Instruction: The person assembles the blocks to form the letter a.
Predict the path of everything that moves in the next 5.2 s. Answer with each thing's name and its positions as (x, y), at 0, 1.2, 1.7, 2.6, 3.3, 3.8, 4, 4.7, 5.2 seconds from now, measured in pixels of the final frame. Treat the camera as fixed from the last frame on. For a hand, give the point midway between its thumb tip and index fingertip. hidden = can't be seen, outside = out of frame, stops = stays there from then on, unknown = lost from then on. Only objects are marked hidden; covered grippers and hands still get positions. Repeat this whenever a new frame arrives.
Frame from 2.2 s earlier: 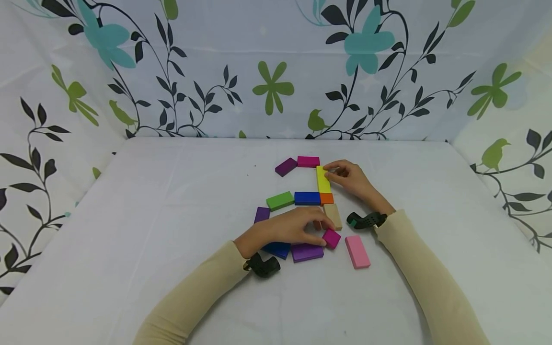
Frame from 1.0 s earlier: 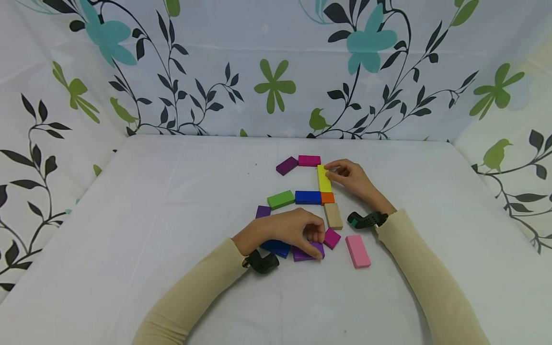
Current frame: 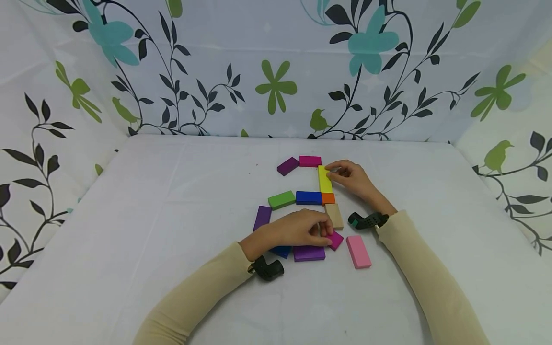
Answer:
left hand: (325, 239) (349, 243) (351, 250) (352, 252) (348, 254) (346, 250) (345, 249) (323, 246) (322, 248)

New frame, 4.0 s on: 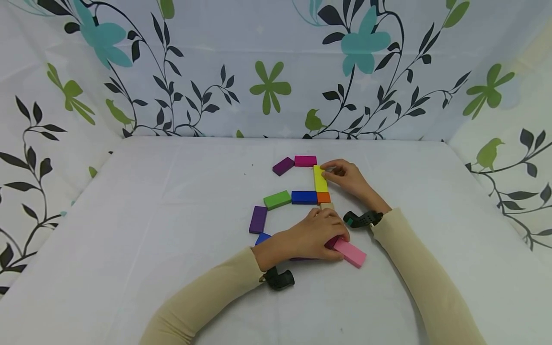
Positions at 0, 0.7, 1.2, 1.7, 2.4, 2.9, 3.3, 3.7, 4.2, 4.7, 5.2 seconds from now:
blue rectangular block: (262, 239) (262, 239) (262, 239) (262, 239) (262, 239) (262, 239) (262, 239) (272, 246) stops
left hand: (339, 248) (317, 246) (317, 247) (312, 248) (309, 251) (306, 250) (289, 252) (282, 251) (275, 243) (267, 242) (280, 248)

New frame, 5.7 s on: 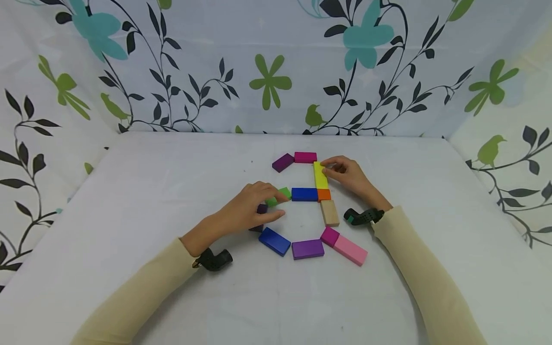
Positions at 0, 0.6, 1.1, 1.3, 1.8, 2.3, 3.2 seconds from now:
left hand: (280, 208) (268, 179) (262, 171) (263, 170) (269, 170) (273, 169) (271, 164)

